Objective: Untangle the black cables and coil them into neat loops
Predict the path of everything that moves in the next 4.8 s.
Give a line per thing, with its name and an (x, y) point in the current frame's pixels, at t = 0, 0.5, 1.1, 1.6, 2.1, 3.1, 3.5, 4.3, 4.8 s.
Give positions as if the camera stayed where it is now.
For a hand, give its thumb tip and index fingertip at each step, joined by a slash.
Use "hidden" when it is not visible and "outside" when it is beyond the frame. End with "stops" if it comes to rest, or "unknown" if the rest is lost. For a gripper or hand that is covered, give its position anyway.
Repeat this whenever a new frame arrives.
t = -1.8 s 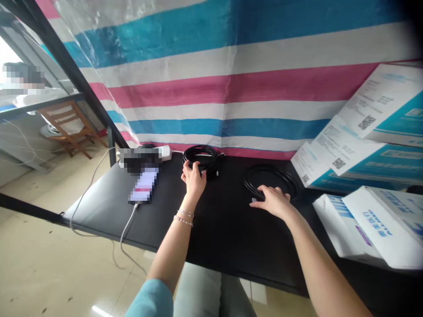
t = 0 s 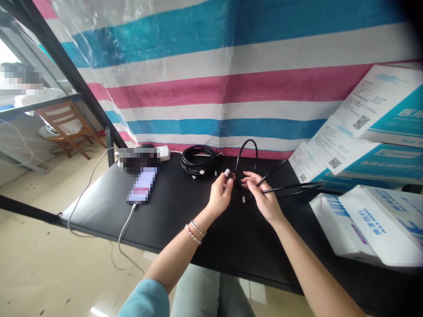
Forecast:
black cable: (262, 175) (259, 176) (255, 173) (252, 170) (247, 168) (241, 171) (237, 170) (232, 169) (233, 167)
left hand: (232, 179)/(236, 177) (221, 171)/(224, 172) (219, 170)/(220, 173) (219, 170)/(219, 173) (219, 170)/(219, 173) (218, 169)/(218, 173) (219, 170)/(219, 173) (233, 179)/(233, 177) (236, 182)/(236, 183)
right hand: (249, 180)/(245, 173) (246, 193)/(241, 178) (243, 186)/(251, 188) (252, 180)/(255, 181) (249, 184)/(247, 181) (255, 185)/(257, 182) (250, 187)/(247, 179) (243, 188)/(239, 184) (244, 188)/(238, 179)

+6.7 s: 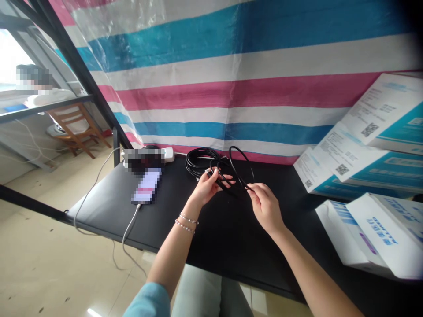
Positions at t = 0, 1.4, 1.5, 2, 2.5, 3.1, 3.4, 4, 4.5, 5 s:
black cable: (233, 172) (234, 174) (237, 172) (232, 174) (235, 173) (237, 174) (231, 177) (242, 173) (231, 176) (233, 174)
right hand: (249, 192)/(244, 187) (251, 190)/(245, 186) (258, 189)/(252, 185) (248, 192)/(243, 189) (253, 189)/(248, 187) (260, 187)/(254, 186) (243, 194)/(238, 192) (268, 186)/(261, 184) (246, 192)/(240, 189) (249, 190)/(243, 187)

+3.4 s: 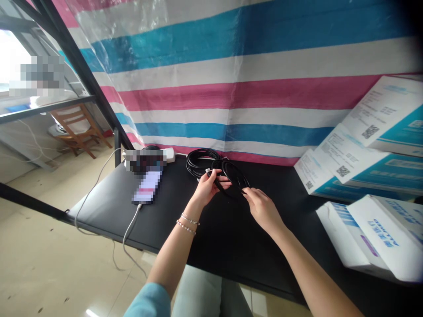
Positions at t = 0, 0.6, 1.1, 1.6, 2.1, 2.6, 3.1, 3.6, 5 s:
black cable: (232, 178) (244, 174) (233, 177) (234, 175) (241, 173) (240, 173) stops
right hand: (245, 194)/(239, 193) (270, 187)/(263, 185) (247, 193)/(241, 190) (251, 191)/(245, 188) (267, 187)/(261, 184) (264, 187)/(258, 184) (262, 188)/(257, 185) (260, 188)/(255, 186) (255, 190)/(250, 187)

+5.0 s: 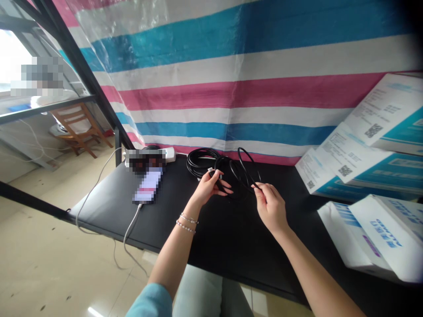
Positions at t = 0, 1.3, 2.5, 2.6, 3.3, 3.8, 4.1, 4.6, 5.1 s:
right hand: (256, 190)/(250, 187) (248, 192)/(244, 189) (250, 191)/(246, 188) (250, 191)/(246, 187) (255, 189)/(250, 186) (250, 192)/(244, 188) (250, 192)/(244, 188) (270, 189)/(263, 187) (254, 192)/(247, 188)

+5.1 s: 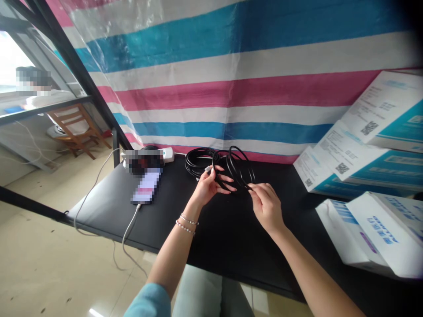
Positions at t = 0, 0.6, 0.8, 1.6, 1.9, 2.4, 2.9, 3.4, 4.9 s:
black cable: (234, 170) (233, 170) (235, 169) (233, 174) (235, 171) (233, 174) (242, 173) (252, 176) (224, 165)
left hand: (215, 169)/(222, 170) (215, 169)/(221, 170) (215, 169)/(222, 170) (220, 170)/(226, 171) (220, 170)/(226, 170) (223, 172)/(227, 173) (228, 175)/(234, 175) (245, 187)/(251, 180) (208, 169)/(205, 183)
right hand: (251, 191)/(245, 187) (247, 193)/(241, 189) (252, 192)/(246, 187) (248, 193)/(241, 188) (248, 193)/(242, 187) (241, 196)/(236, 191) (247, 192)/(242, 190) (252, 188)/(244, 185) (238, 194)/(232, 191)

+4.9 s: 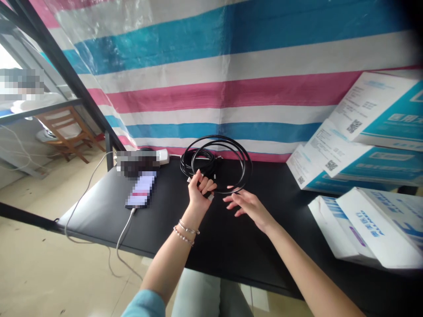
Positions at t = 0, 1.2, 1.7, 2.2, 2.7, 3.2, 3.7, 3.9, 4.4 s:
black cable: (218, 166) (239, 175) (240, 183) (240, 186) (243, 197) (243, 200) (244, 194) (244, 193) (242, 200)
left hand: (202, 170)/(199, 184) (217, 171)/(212, 182) (221, 176)/(214, 179) (219, 177)/(211, 178) (223, 183)/(219, 185) (225, 182)/(218, 180) (212, 170)/(218, 176) (212, 172)/(215, 177) (229, 184)/(224, 184)
right hand: (232, 194)/(226, 192) (256, 185)/(253, 186) (255, 181)/(268, 197) (253, 183)/(260, 181) (260, 184)/(253, 175) (260, 182)/(255, 176) (264, 180)/(261, 174) (263, 180)/(261, 174) (258, 183)/(254, 177)

